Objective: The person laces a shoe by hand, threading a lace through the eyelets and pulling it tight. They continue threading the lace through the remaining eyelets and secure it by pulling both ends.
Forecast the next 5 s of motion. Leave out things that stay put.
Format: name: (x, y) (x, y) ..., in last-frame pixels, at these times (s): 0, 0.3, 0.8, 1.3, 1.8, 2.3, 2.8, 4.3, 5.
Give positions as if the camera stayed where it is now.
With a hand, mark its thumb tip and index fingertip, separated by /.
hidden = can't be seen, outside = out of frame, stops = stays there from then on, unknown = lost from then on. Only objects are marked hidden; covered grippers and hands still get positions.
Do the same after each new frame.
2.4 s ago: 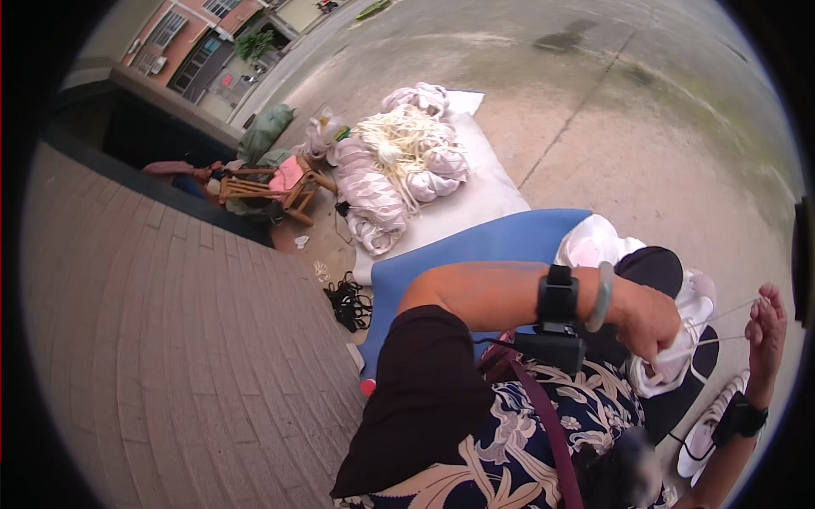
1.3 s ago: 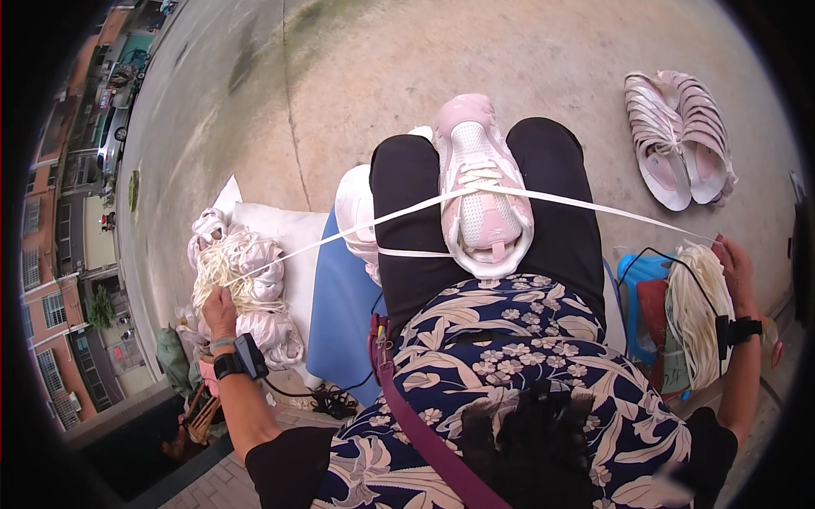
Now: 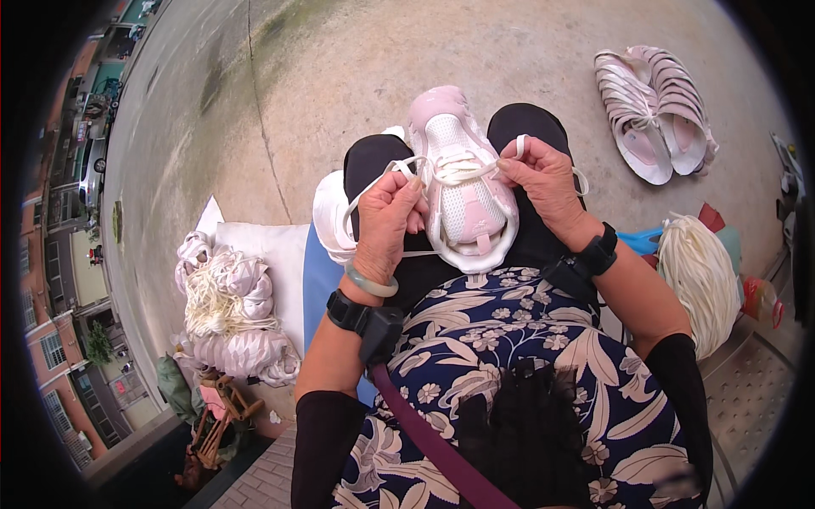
white flat shoelace: (460, 169) (460, 169) (461, 168) (454, 170) (439, 166) (447, 166) (473, 174) (470, 183) (447, 193)
left hand: (416, 179)/(421, 190) (422, 183)/(427, 190) (428, 183)/(429, 195) (451, 200)/(426, 176) (438, 201)/(435, 195) (436, 195)/(435, 186) (439, 195)/(433, 181) (442, 172)/(435, 172) (331, 176)/(336, 187)
right hand: (501, 162)/(504, 162) (498, 169)/(502, 166) (493, 175)/(511, 169) (478, 186)/(477, 179) (449, 195)/(453, 192) (469, 202)/(468, 196) (641, 253)/(642, 252) (520, 204)/(522, 200) (529, 210)/(521, 216)

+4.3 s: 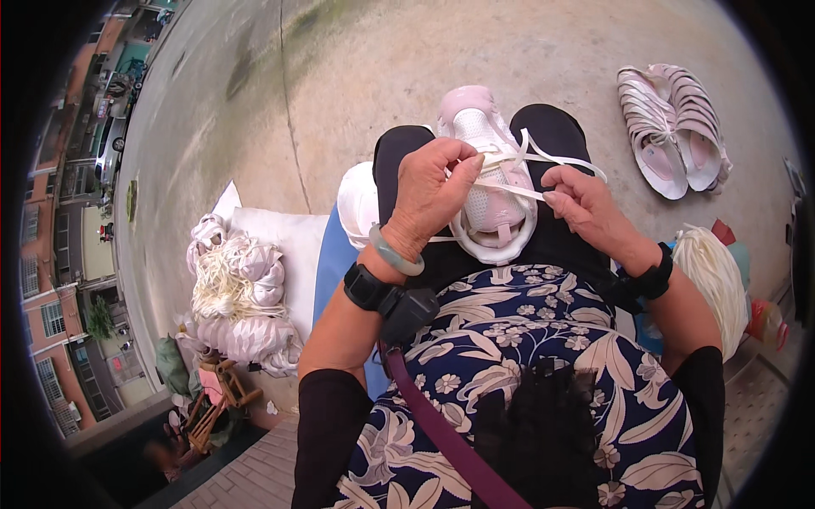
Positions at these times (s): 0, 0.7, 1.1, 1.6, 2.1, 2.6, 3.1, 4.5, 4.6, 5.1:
pink and white shoe upper: (486, 176) (486, 176) (486, 176) (483, 174) (484, 171) (488, 174) (487, 174) (501, 141) (504, 140) (501, 146)
white flat shoelace: (499, 172) (484, 168) (503, 164) (487, 162) (488, 160) (493, 161) (486, 161) (523, 144) (533, 142) (549, 140)
left hand: (474, 158)/(467, 159) (373, 144)/(376, 156) (484, 186)/(491, 168) (491, 216)/(493, 214) (491, 214)/(492, 210) (474, 201)/(474, 192) (478, 197)/(483, 188) (525, 178)/(516, 155) (527, 174)/(516, 152) (514, 169)/(503, 155)
right hand: (546, 196)/(547, 193) (559, 190)/(551, 197) (500, 210)/(502, 217) (513, 223)/(516, 234) (514, 209)/(515, 216) (510, 200)/(515, 180) (512, 195)/(508, 166) (548, 133)/(546, 126) (586, 114)/(585, 109) (611, 154)/(613, 149)

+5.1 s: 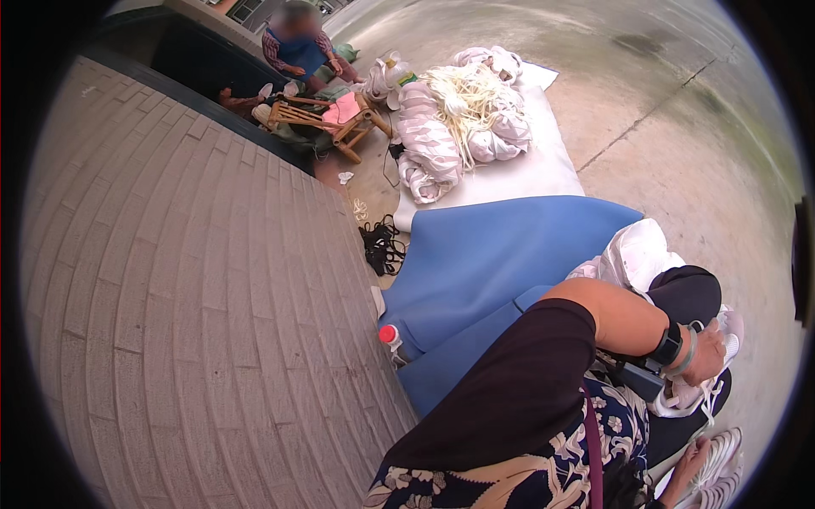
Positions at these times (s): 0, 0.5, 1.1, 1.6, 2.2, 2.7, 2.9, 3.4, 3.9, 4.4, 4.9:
white flat shoelace: (707, 394) (707, 386) (706, 376) (701, 372) (708, 386) (706, 382) (706, 381) (704, 382) (703, 371) (694, 356) (705, 365)
left hand: (694, 379)/(700, 366) (694, 382)/(703, 353) (691, 352)/(697, 331) (685, 350)/(693, 337) (698, 377)/(699, 375) (692, 378)/(692, 375) (695, 381)/(696, 377) (696, 380)/(697, 378) (688, 335)/(689, 335) (618, 245)/(623, 237) (688, 357)/(686, 348)
right hand: (695, 444)/(697, 444) (706, 400)/(700, 408) (692, 404)/(699, 401) (688, 437)/(693, 434) (686, 419)/(710, 411) (683, 395)/(695, 388) (688, 394)/(698, 383) (693, 394)/(697, 391) (686, 400)/(709, 394) (698, 394)/(701, 391) (716, 387)/(706, 391)

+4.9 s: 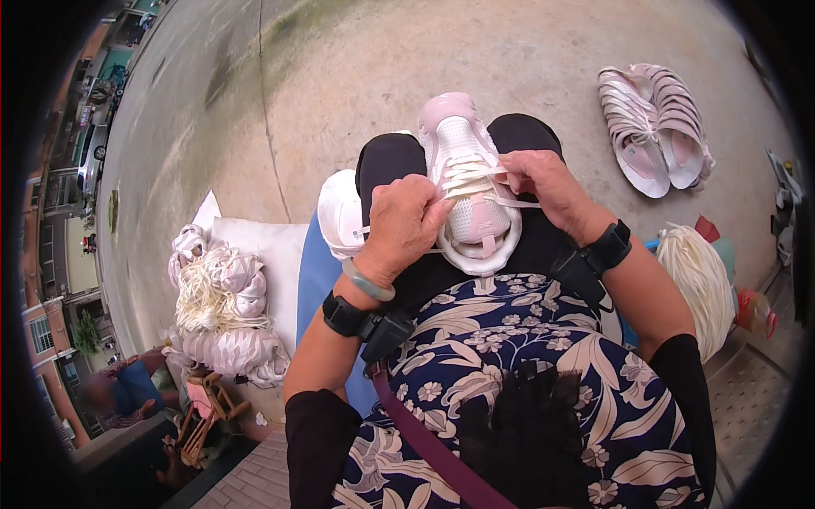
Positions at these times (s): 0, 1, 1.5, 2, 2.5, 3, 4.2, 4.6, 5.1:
white flat shoelace: (467, 178) (451, 184) (480, 181) (481, 173) (481, 177) (481, 178) (482, 172) (478, 173) (487, 168)
left hand: (448, 206)/(437, 206) (409, 216)/(406, 208) (424, 188)/(424, 184) (523, 217)/(513, 205) (538, 220)/(534, 219) (537, 224)/(540, 217) (481, 137)/(477, 113) (468, 136)/(462, 113) (481, 136)/(474, 105)
right hand: (505, 159)/(504, 177) (479, 153)/(450, 172) (737, 56)/(718, 30) (737, 73)/(722, 53) (702, 80)/(685, 65) (558, 136)/(552, 140) (495, 188)/(493, 187) (493, 189)/(493, 188) (484, 192)/(481, 196)

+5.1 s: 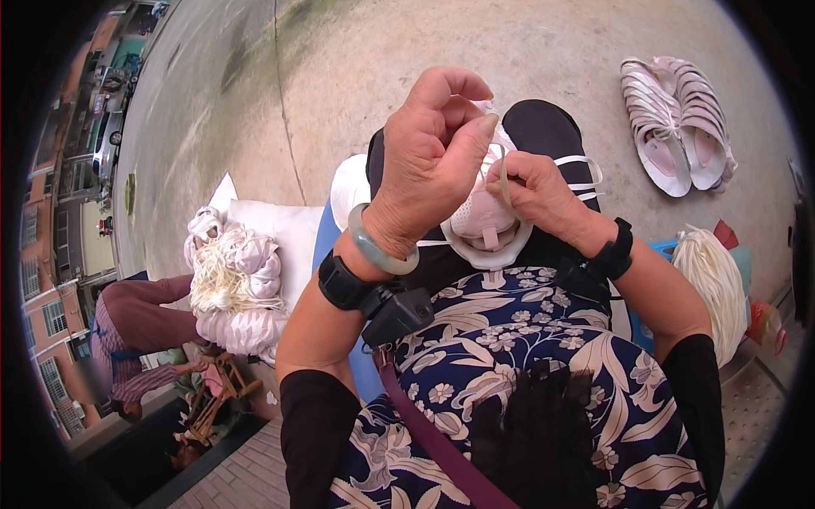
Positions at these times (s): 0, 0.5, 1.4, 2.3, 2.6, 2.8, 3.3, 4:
pink and white shoe upper: (486, 188) (483, 188) (481, 181) (480, 164) (489, 153) (490, 153) (473, 184) (487, 178)
white flat shoelace: (497, 159) (494, 156) (502, 146) (502, 155) (505, 138) (509, 132) (493, 158) (493, 170)
left hand: (488, 126)/(481, 93) (479, 117)/(473, 88) (478, 155)/(480, 134) (494, 188)/(491, 178) (512, 177)/(501, 160) (514, 170)/(501, 155) (397, 192)/(388, 188) (441, 210)/(455, 183)
right hand: (495, 183)/(493, 187) (506, 181)/(505, 183) (492, 184)/(493, 183) (519, 163)/(501, 154) (524, 153)/(514, 149) (524, 141)/(518, 141) (578, 105)/(563, 97) (614, 195)/(603, 170)

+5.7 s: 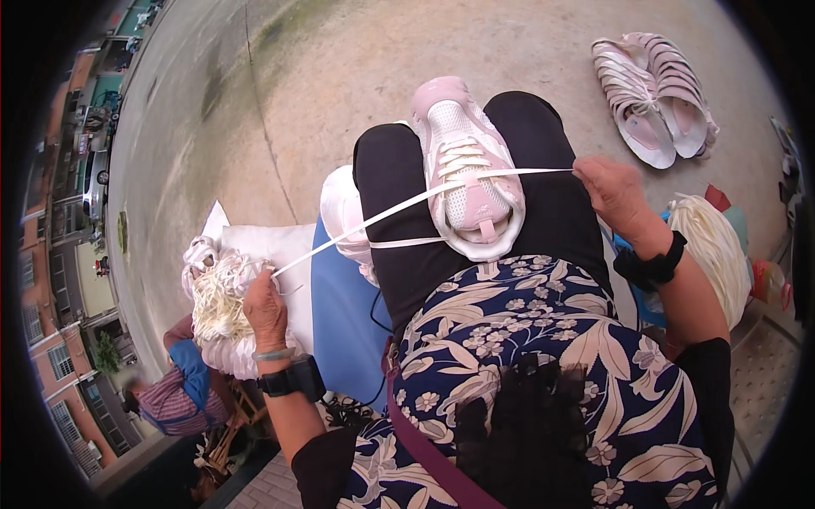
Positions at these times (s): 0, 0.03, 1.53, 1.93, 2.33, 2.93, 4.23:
left hand: (266, 281)/(268, 271) (265, 284)/(268, 273) (420, 174)/(430, 177) (426, 190)/(433, 193) (428, 184)/(435, 195) (433, 173)/(441, 182) (456, 199)/(432, 169)
right hand: (585, 175)/(581, 169) (590, 175)/(587, 169) (519, 167)/(515, 160) (518, 166)/(519, 166) (509, 181)/(509, 176) (521, 181)/(513, 161) (486, 196)/(480, 190)

